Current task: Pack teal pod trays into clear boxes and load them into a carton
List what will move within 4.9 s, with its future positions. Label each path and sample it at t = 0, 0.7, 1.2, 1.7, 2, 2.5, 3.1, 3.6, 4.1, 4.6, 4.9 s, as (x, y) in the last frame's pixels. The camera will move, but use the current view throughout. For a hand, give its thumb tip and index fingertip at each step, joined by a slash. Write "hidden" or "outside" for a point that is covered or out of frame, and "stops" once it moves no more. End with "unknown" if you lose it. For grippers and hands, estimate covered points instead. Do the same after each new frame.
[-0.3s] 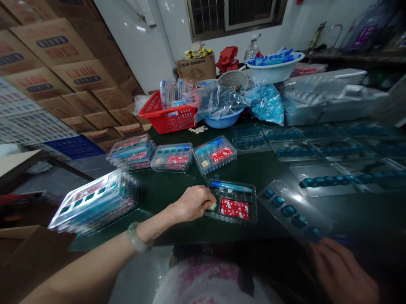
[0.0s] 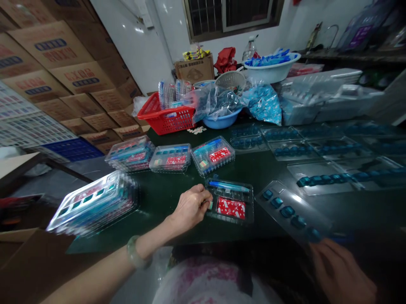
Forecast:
clear box with red packet and blue pen: (230, 201) (230, 201) (230, 201) (230, 201) (230, 201) (229, 202) (227, 208) (167, 155) (167, 156) (163, 153) (163, 153)
clear teal pod tray: (292, 213) (298, 222) (331, 262) (229, 243) (224, 196) (231, 197) (229, 203) (169, 151) (167, 153) (163, 149) (163, 149)
left hand: (206, 202)/(210, 204) (269, 232)/(282, 212) (284, 251)/(299, 238) (188, 237)/(194, 229) (197, 193)/(196, 179) (213, 187)/(212, 178) (232, 233)/(245, 188) (170, 165)/(179, 135) (175, 168)/(184, 143) (201, 164)/(200, 135) (216, 168)/(216, 138)
right hand: (313, 250)/(315, 246) (321, 251)/(322, 256) outside unknown

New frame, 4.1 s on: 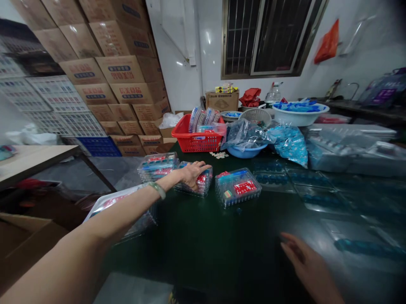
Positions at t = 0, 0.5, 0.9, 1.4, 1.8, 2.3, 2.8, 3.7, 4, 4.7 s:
clear box with red packet and blue pen: (238, 186) (238, 186) (240, 184) (238, 185) (247, 207) (257, 217) (259, 216) (243, 189) stops
clear teal pod tray: (271, 179) (271, 179) (271, 179) (271, 179) (271, 179) (270, 180) (275, 185) stops
left hand: (200, 191)/(213, 167) (232, 194)/(232, 163) (242, 201)/(244, 168) (238, 194)/(244, 169) (244, 220)/(257, 186) (255, 247)/(263, 194) (258, 241)/(269, 199) (243, 203)/(248, 174) (245, 203)/(249, 173) (246, 197)/(247, 170)
right hand: (285, 245)/(282, 236) (282, 240)/(277, 232) (261, 223)/(257, 215) (266, 204)/(268, 200) (266, 162)/(266, 157) (279, 188)/(275, 191) (285, 195)/(280, 197) (258, 212)/(257, 207) (259, 210)/(257, 207) (259, 215)/(259, 195)

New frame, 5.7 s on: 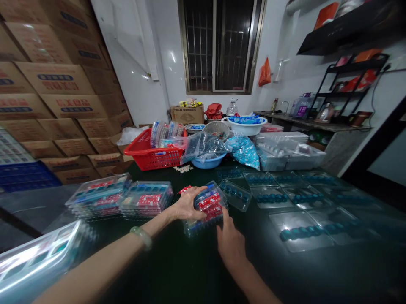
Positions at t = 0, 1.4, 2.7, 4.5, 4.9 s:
clear box with red packet and blue pen: (206, 203) (201, 302) (201, 302) (154, 194) (148, 195)
clear teal pod tray: (235, 195) (238, 196) (189, 250) (154, 190) (149, 189)
left hand: (205, 218)/(207, 187) (219, 252)/(219, 224) (152, 242)/(183, 214) (155, 215)/(170, 175) (180, 213)/(191, 174)
right hand: (221, 226)/(223, 207) (243, 207)/(243, 210) outside unknown

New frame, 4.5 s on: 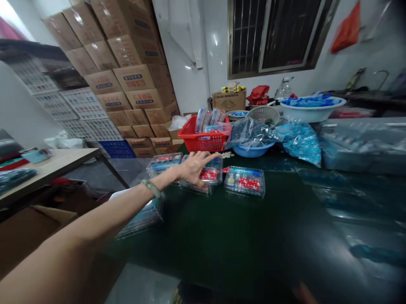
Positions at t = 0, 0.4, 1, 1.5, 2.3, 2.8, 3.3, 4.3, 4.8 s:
clear box with red packet and blue pen: (245, 181) (245, 181) (248, 189) (254, 184) (252, 255) stops
clear teal pod tray: (274, 164) (274, 164) (278, 162) (275, 162) (246, 212) (227, 226) (250, 246) (254, 249) (258, 242)
left hand: (205, 186)/(218, 154) (226, 189)/(237, 156) (246, 207)/(260, 175) (254, 201)/(266, 168) (241, 226)/(245, 193) (222, 211)/(229, 181) outside/(280, 232) (245, 281)/(243, 227) (246, 265)/(240, 214)

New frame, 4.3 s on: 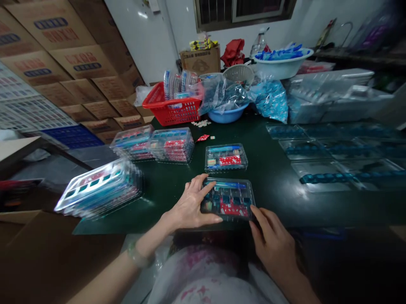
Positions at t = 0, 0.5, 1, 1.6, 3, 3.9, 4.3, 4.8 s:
clear box with red packet and blue pen: (227, 200) (227, 200) (227, 200) (227, 200) (229, 192) (178, 183) stops
clear teal pod tray: (227, 197) (227, 188) (209, 157) (222, 189) (230, 187) (177, 179) stops
clear box with red packet and blue pen: (226, 157) (226, 157) (226, 157) (226, 157) (226, 157) (223, 158) (234, 169) (239, 188)
clear box with blue pen: hidden hidden hidden hidden hidden (223, 163) (235, 172) (241, 191)
left hand: (220, 221)/(218, 183) (220, 210)/(213, 172) (204, 171)/(190, 136) (206, 180)/(204, 185) (228, 212)/(233, 175) (184, 203)/(194, 168) (227, 187)/(241, 156) (237, 199)/(251, 166)
right hand: (254, 223)/(252, 207) (258, 207)/(270, 184) (239, 160)/(238, 121) (216, 171)/(206, 151) (262, 208)/(257, 190) (240, 165)/(235, 164) (255, 182)/(247, 180) (313, 189)/(307, 194)

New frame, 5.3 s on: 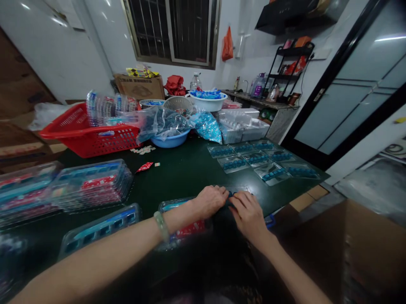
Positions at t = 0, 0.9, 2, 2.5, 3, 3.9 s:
clear box with red packet and blue pen: (184, 221) (184, 221) (188, 220) (187, 204) (70, 220) (92, 228)
clear teal pod tray: (233, 198) (200, 205) (189, 215) (187, 198) (67, 216) (93, 221)
left hand: (221, 200)/(228, 198) (176, 206)/(185, 201) (191, 244)/(199, 199) (187, 222)/(192, 183) (86, 223)/(105, 190) (94, 255)/(103, 201)
right hand: (235, 205)/(231, 201) (220, 199)/(218, 196) (221, 212)/(220, 204) (211, 239)/(204, 227) (211, 244)/(209, 233) (210, 247)/(209, 234)

